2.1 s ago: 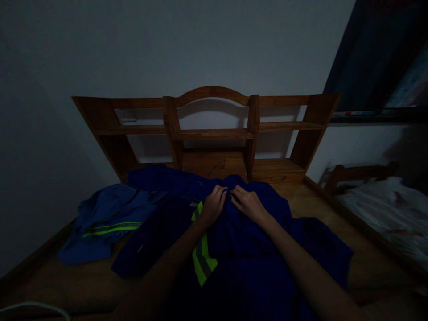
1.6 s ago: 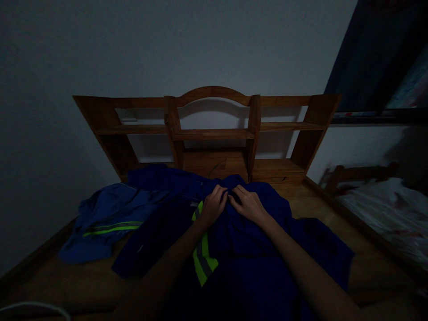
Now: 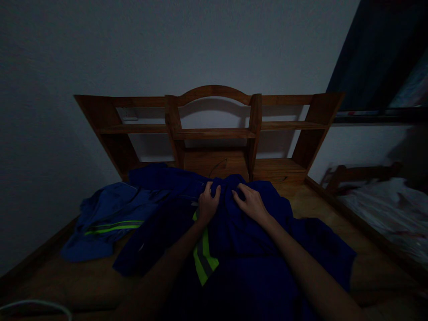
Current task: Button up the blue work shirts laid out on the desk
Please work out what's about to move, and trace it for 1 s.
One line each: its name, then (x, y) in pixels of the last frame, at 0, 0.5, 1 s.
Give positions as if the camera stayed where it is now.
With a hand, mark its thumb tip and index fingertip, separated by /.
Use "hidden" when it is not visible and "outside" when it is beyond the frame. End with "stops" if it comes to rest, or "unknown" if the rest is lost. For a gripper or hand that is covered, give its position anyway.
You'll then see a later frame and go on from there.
right hand: (236, 192)/(235, 191) (229, 201)/(231, 185) (229, 203)/(232, 192)

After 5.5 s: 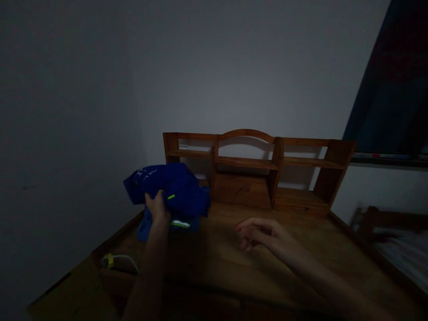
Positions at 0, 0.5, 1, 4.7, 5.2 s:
dark blue work shirt with reflective stripes: (171, 189) (169, 201) (169, 201) (256, 193) (274, 197)
left hand: (167, 189)/(157, 185) (181, 200)/(162, 188) (235, 211)/(240, 207) (251, 213)/(249, 206) (186, 171)/(192, 171)

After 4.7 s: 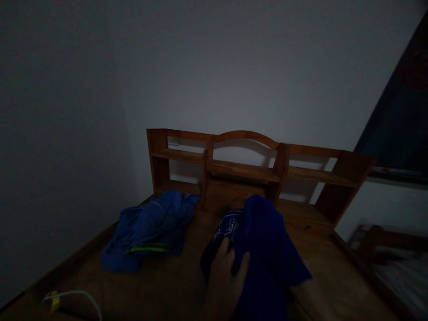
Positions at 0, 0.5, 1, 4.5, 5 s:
dark blue work shirt with reflective stripes: (259, 254) (299, 290) (370, 242) hidden outside
left hand: (247, 255)/(245, 240) (167, 185)/(175, 184) (218, 184)/(211, 184) unknown
right hand: (276, 258)/(272, 242) (355, 204)/(346, 186) (403, 86)/(380, 72) unknown

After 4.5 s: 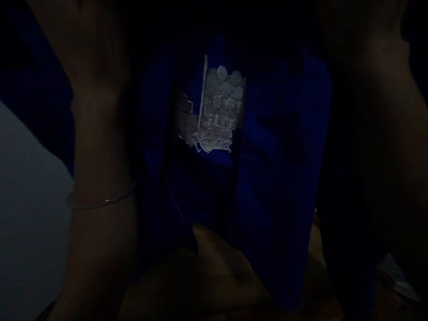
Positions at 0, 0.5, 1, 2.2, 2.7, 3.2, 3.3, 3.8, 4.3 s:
dark blue work shirt with reflective stripes: hidden (207, 192) (209, 213) (214, 213) (209, 218) (207, 218) (207, 216) (199, 215) (198, 212)

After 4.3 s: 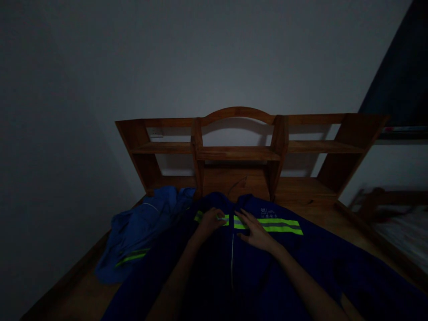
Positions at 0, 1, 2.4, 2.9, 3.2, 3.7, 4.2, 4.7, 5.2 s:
right hand: (242, 235)/(237, 213) (248, 235)/(238, 237) (239, 229)/(240, 226) (239, 228)/(239, 226) (240, 227)/(239, 227) (240, 225)/(240, 228) (242, 222)/(242, 226) (240, 228)/(240, 229) (241, 224)/(241, 227)

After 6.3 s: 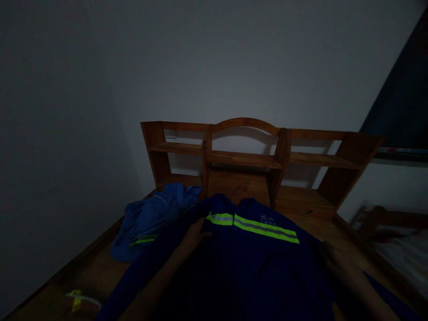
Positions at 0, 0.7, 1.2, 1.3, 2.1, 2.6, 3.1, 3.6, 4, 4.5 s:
dark blue work shirt with reflective stripes: (241, 267) (248, 260) (249, 264) (249, 265) (250, 254) (250, 260) stops
left hand: (211, 233)/(208, 217) (223, 216)/(218, 204) (243, 255)/(244, 245) (241, 254)/(240, 246) (248, 246)/(247, 245) (245, 245)/(246, 244) (250, 244)/(244, 242) (245, 248)/(244, 241) stops

